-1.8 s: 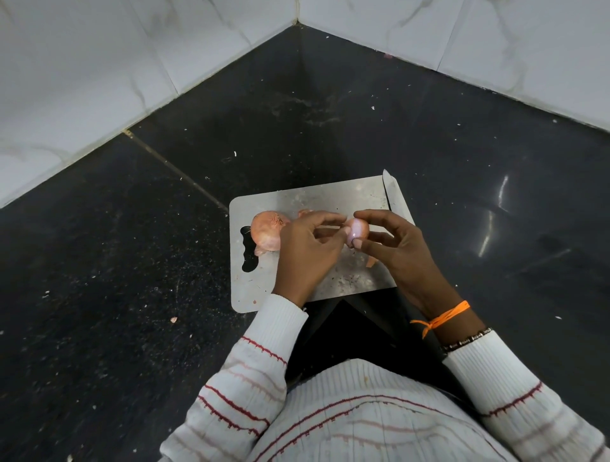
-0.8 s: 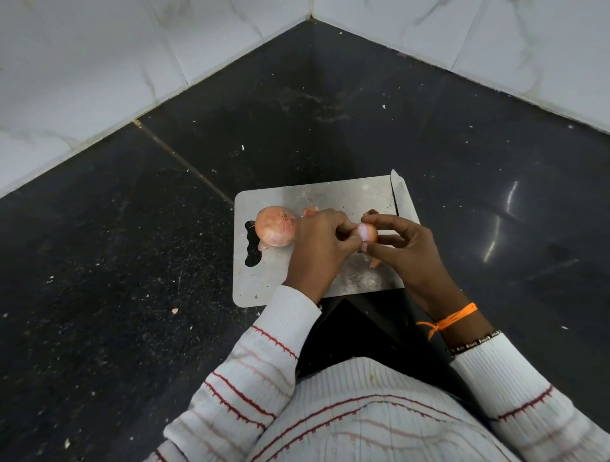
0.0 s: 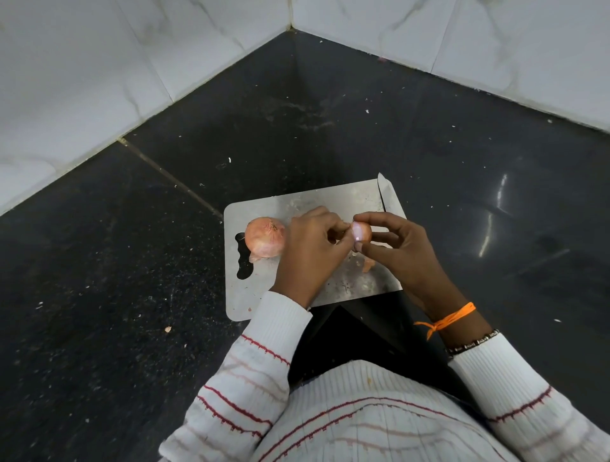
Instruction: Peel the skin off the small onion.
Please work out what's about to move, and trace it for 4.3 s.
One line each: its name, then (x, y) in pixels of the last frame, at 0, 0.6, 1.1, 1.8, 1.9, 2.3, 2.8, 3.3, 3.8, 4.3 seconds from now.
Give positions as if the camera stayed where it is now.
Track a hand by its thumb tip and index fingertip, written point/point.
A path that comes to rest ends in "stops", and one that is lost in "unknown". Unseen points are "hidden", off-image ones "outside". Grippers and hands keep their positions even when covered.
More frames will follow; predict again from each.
small pink onion: (360, 233) (361, 230) (361, 231) (365, 231) (365, 231) (365, 232) (361, 230) (368, 227) (369, 222) (373, 217)
left hand: (354, 227)/(349, 231) (343, 222)/(344, 222) (358, 222)/(348, 222) (353, 224)/(349, 232) (355, 225)/(349, 234) (355, 227)/(348, 235) (344, 215)/(338, 209) (363, 226)/(358, 212) (357, 218)/(356, 209) (362, 220)/(364, 208)
right hand: (355, 244)/(353, 218) (357, 244)/(358, 216) (354, 243)/(359, 219) (360, 240)/(360, 217) (359, 241)/(358, 220) (361, 240)/(357, 221) (365, 240)/(358, 217) (367, 240)/(365, 222) (368, 233)/(368, 214) (371, 230)/(372, 211)

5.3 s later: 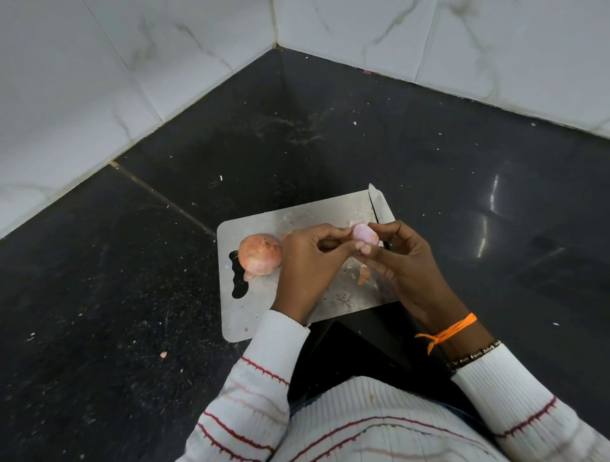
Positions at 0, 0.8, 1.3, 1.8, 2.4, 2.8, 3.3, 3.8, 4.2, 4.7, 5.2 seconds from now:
small pink onion: (365, 237) (361, 241) (359, 239) (356, 246) (360, 243) (358, 247) (354, 243) (360, 239) (356, 244) stops
left hand: (359, 240)/(356, 226) (336, 232)/(342, 233) (354, 236)/(347, 223) (351, 252)/(349, 231) (344, 240)/(349, 226) (351, 250)/(351, 235) (340, 243)/(344, 235) (356, 241)/(348, 226) (349, 247)/(345, 229) (344, 246)/(342, 231) (341, 234)/(345, 229)
right hand: (363, 250)/(365, 235) (362, 252)/(360, 229) (363, 248)/(355, 228) (353, 254)/(349, 235) (358, 250)/(351, 231) (359, 253)/(349, 231) (357, 251)/(347, 228) (364, 243)/(357, 227) (357, 251)/(354, 233) stops

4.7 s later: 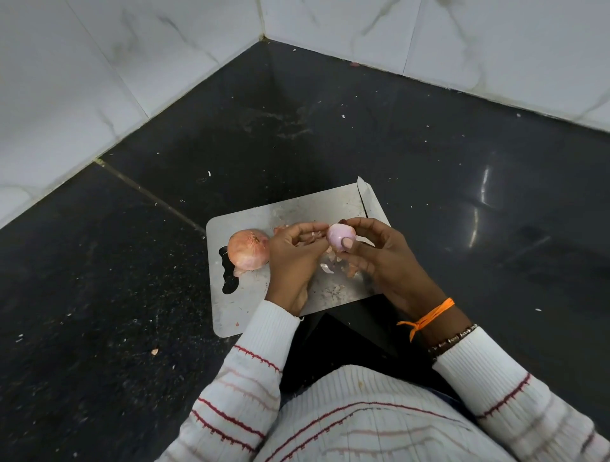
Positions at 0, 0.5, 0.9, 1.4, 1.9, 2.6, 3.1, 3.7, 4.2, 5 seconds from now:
left hand: (332, 239)/(330, 224) (328, 227)/(333, 222) (333, 228)/(336, 228) (314, 223)/(322, 212) (329, 225)/(332, 226) (300, 217)/(307, 211) (345, 244)/(341, 217) (346, 240)/(337, 218) (347, 240)/(339, 218) (343, 237)/(333, 217)
right hand: (342, 243)/(341, 225) (345, 237)/(338, 223) (339, 246)/(337, 229) (349, 237)/(344, 221) (336, 252)/(336, 224) (343, 239)/(341, 215) (347, 234)/(342, 234) (347, 236)/(342, 229) (349, 235)/(344, 230) (344, 230)/(343, 228)

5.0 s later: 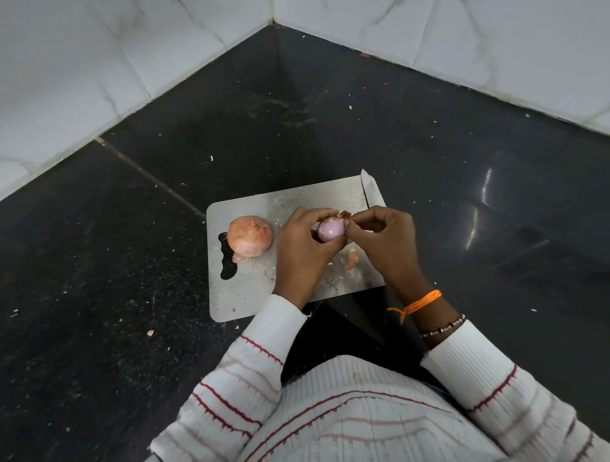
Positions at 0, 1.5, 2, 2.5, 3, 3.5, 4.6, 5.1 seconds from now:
left hand: (345, 228)/(336, 208) (340, 232)/(340, 208) (334, 220)/(325, 211) (341, 229)/(329, 203) (336, 230)/(336, 205) (337, 227)/(334, 197) (338, 227)/(330, 207) (326, 218)/(327, 209)
right hand: (347, 221)/(345, 220) (352, 216)/(353, 217) (354, 215)/(337, 214) (341, 216)/(338, 212) (339, 227)/(339, 214) (338, 213)/(340, 213) (344, 223)/(344, 216) (345, 210)/(334, 213)

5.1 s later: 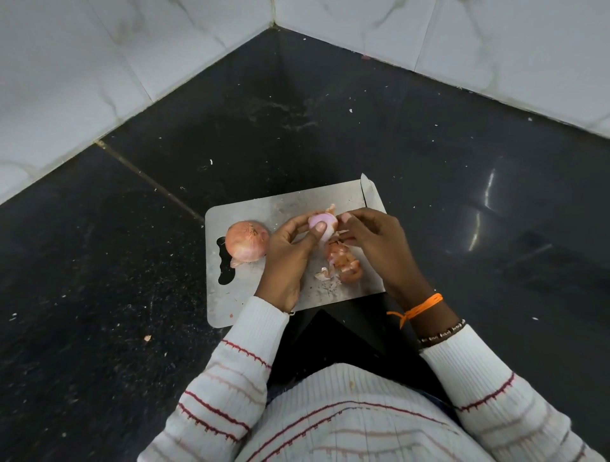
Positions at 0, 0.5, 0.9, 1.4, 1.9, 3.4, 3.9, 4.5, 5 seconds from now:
left hand: (323, 224)/(325, 215) (334, 228)/(330, 216) (328, 220)/(321, 212) (325, 227)/(322, 210) (334, 233)/(317, 208) (328, 227)/(334, 221) (333, 232)/(326, 205) (337, 232)/(334, 211) (327, 224)/(336, 210)
right hand: (343, 216)/(332, 219) (337, 231)/(340, 225) (333, 222)/(336, 222) (341, 228)/(344, 229) (340, 217)/(334, 215) (339, 227)/(342, 221) (341, 211)/(335, 211) (342, 219)/(343, 220) (346, 221)/(350, 225)

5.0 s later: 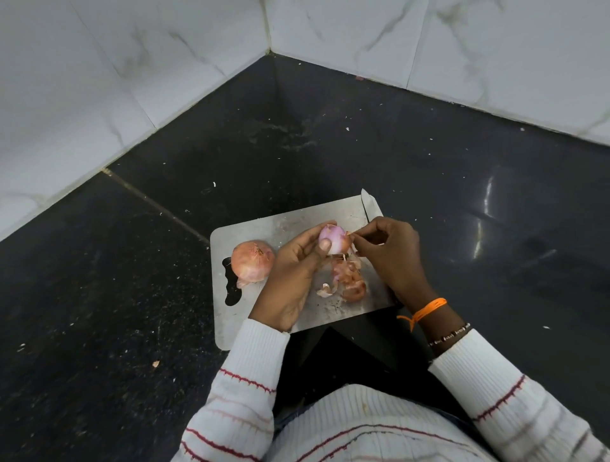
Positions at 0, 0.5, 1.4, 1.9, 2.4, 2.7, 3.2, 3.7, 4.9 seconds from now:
small pink onion: (334, 239) (328, 240) (333, 243) (338, 236) (327, 237) (326, 233) (326, 218) (318, 225) (353, 210)
left hand: (332, 241)/(339, 227) (337, 247)/(328, 222) (343, 249)/(336, 224) (348, 243)/(341, 218) (341, 243)/(329, 223) (334, 241)/(326, 216) (321, 225)/(326, 202) (304, 219)/(321, 220) (312, 237)/(323, 230)
right hand: (350, 237)/(354, 240) (346, 230)/(340, 231) (339, 237)/(339, 234) (344, 235)/(346, 231) (337, 234)/(334, 234) (339, 229)/(340, 231) (362, 223)/(359, 226) (335, 249)/(329, 249) (348, 223)/(355, 203)

